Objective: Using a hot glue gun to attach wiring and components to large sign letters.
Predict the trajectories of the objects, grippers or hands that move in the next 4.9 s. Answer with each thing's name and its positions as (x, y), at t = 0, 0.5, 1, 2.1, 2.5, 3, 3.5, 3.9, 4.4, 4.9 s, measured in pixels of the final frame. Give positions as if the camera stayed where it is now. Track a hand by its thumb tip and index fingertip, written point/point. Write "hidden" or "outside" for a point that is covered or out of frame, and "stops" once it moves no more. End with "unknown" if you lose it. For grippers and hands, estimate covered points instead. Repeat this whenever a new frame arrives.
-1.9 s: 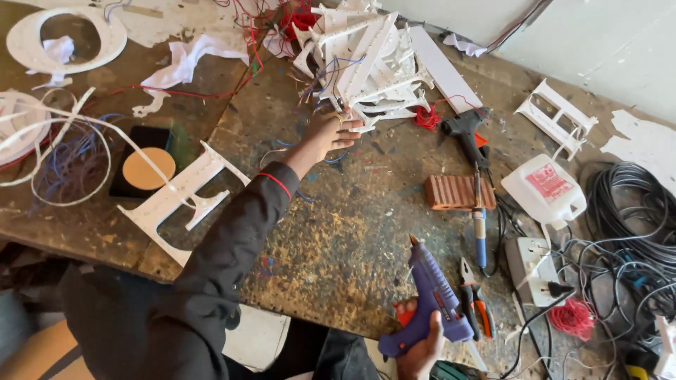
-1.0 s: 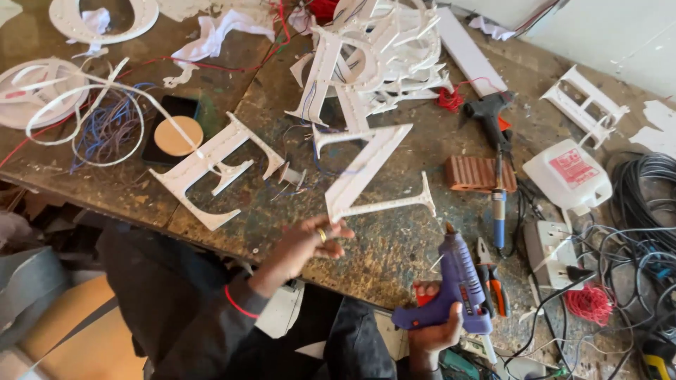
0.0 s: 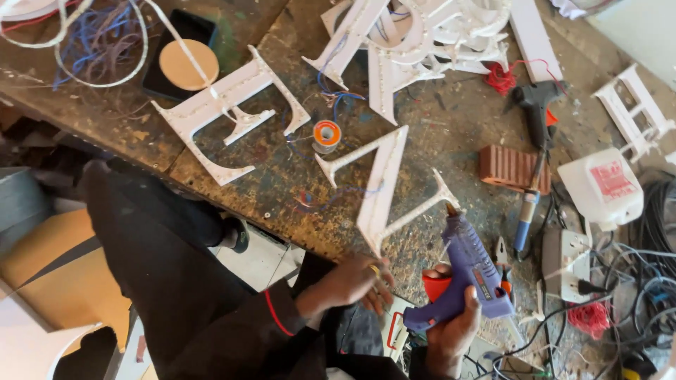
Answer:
purple hot glue gun: (468, 272) (452, 269) (398, 237) (378, 231) (383, 227) (383, 225) (382, 225) (385, 222) (454, 259) (434, 251)
left hand: (386, 267)/(393, 289) (317, 199)/(321, 199) (297, 184)/(311, 180) (306, 193)/(317, 185) (309, 195)/(319, 184) (307, 195)/(319, 185) (304, 193)/(319, 186) (305, 194)/(317, 187) (309, 195)/(318, 177) (359, 224)/(361, 210)
right hand: (472, 289)/(464, 260) (457, 281)/(458, 250) (401, 245)/(406, 237) (378, 237)/(378, 235) (382, 235)/(379, 232) (382, 231)/(376, 234) (382, 233)/(377, 237) (384, 229)/(378, 231) (461, 272)/(464, 245) (436, 255)/(431, 250)

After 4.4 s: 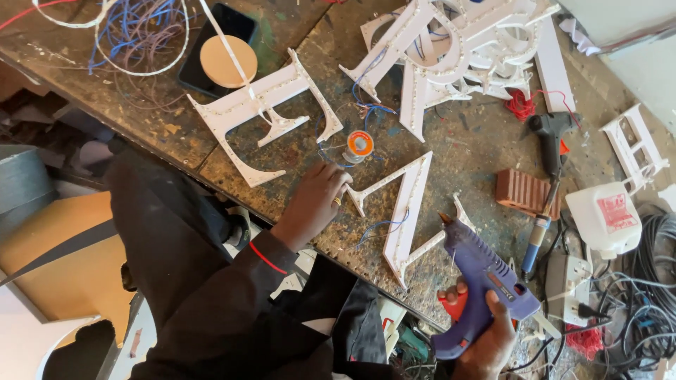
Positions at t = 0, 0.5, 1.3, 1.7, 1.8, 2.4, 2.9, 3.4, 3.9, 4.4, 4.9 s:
purple hot glue gun: (482, 280) (458, 269) (449, 258) (450, 257) (449, 256) (448, 255) (450, 259) stops
left hand: (336, 203)/(347, 186) (387, 237)/(390, 223) (377, 252)/(392, 236) (376, 253)/(393, 236) (375, 254)/(393, 236) (376, 254)/(392, 237) (377, 254)/(392, 237) (376, 257)/(391, 237) (376, 256)/(392, 237) (377, 256)/(392, 236) (376, 262)/(391, 237)
right hand: (491, 294)/(490, 266) (461, 273)/(454, 268) (453, 265)/(447, 259) (453, 263)/(445, 262) (452, 262)/(444, 260) (450, 258)/(442, 257) (453, 264)/(444, 260) (455, 264)/(446, 262) (454, 264)/(447, 261) (454, 265)/(448, 262) (453, 267)/(443, 266)

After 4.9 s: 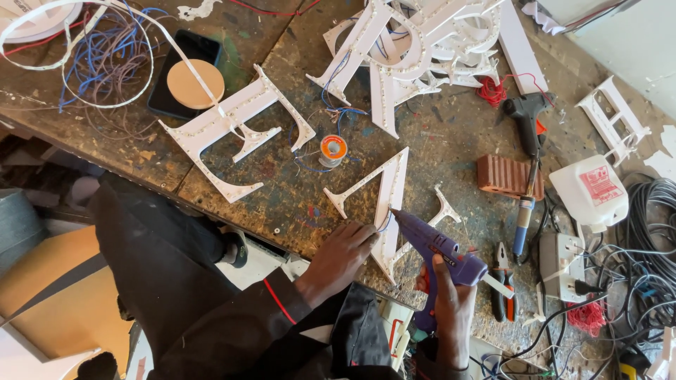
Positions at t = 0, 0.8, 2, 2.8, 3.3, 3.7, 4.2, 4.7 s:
purple hot glue gun: (435, 253) (432, 249) (433, 253) (435, 284) (439, 276) (447, 297) (440, 311) (444, 308)
left hand: (366, 262)/(377, 236) (366, 260)/(377, 235) (365, 259)/(377, 235) (365, 255)/(379, 228) (364, 255)/(379, 228) (361, 254)/(379, 228) stops
right hand: (437, 258)/(429, 258) (434, 253)/(428, 254) (436, 257)/(428, 254) (438, 288)/(428, 287) (440, 283)/(433, 285) (451, 303)/(438, 310) (443, 314)/(432, 323) (449, 314)/(436, 314)

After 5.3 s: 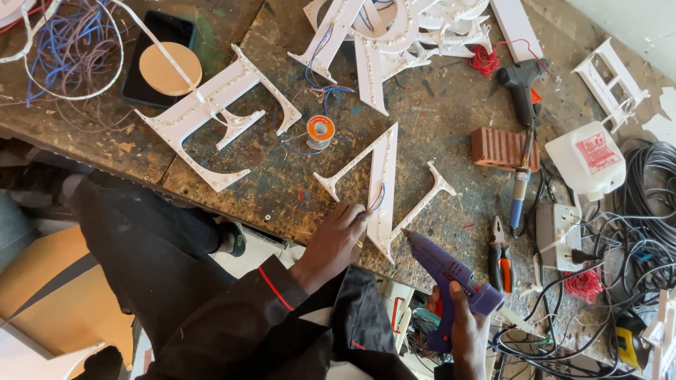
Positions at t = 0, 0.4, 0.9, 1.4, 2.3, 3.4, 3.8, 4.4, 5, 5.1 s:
purple hot glue gun: (450, 279) (449, 283) (478, 270) (485, 229) (497, 236) (436, 191) (436, 190) (430, 175) (428, 173) (427, 170)
right hand: (454, 283)/(441, 290) (452, 285)/(438, 296) (486, 275)/(481, 262) (488, 231)/(484, 225) (500, 239)/(495, 233) (441, 194)/(437, 193) (438, 192)/(433, 195) (433, 179)/(426, 181) (431, 176)/(423, 184) (430, 174)/(423, 178)

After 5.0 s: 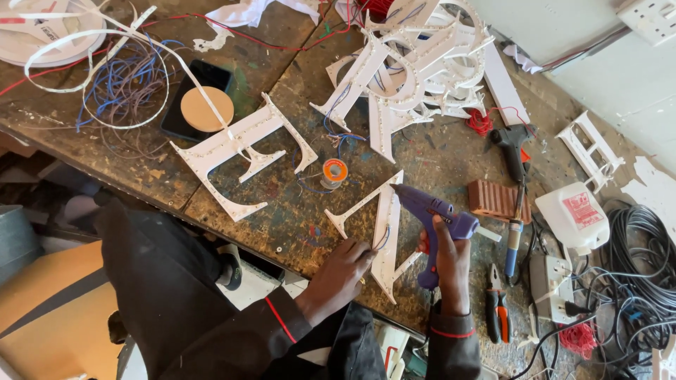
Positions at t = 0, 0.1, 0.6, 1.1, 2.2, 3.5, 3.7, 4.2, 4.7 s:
purple hot glue gun: (433, 215) (432, 212) (437, 231) (427, 220) (442, 243) (464, 282) (466, 282) (469, 289) (481, 298)
white sign letter N: (386, 234) (386, 234) (386, 234) (386, 234) (386, 234) (386, 234) (386, 234) (396, 235) (388, 178)
left hand: (357, 271)/(376, 252) (356, 272)/(375, 252) (356, 271)/(375, 253) (357, 271)/(374, 253) (357, 271)/(375, 253) (338, 250)/(355, 242) (341, 232)/(327, 206) (358, 237)/(340, 201) (344, 197)/(324, 169)
right hand: (435, 218)/(428, 225) (435, 216)/(428, 219) (440, 232)/(432, 231) (428, 222)/(422, 224) (447, 247)/(440, 241) (473, 285)/(460, 270) (474, 290)/(462, 274) (479, 298)/(459, 282) (492, 309)/(467, 290)

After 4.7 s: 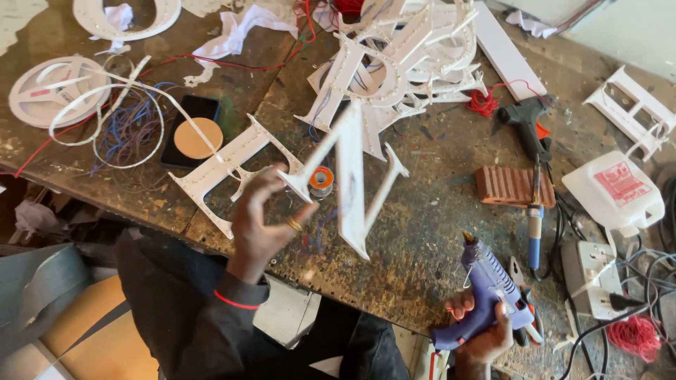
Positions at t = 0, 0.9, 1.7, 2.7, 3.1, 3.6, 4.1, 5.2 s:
purple hot glue gun: (488, 296) (482, 291) (490, 299) (465, 291) (416, 270) (410, 269) (410, 268) (404, 270)
white sign letter N: (351, 179) (193, 16) (193, 16) hidden hidden hidden hidden hidden
white sign letter R: (357, 84) (357, 84) (392, 190) (384, 240) stops
left hand: (310, 204)/(278, 179) (286, 85)/(281, 79) (353, 207)/(328, 188) (352, 286)/(335, 257) (345, 284)/(330, 257) stops
right hand: (500, 307)/(472, 288) (493, 303)/(467, 299) (497, 310)/(478, 282) (467, 301)/(458, 284) (417, 273)/(413, 279) (412, 273)/(410, 276) (412, 271)/(410, 276) (408, 274)/(406, 285)

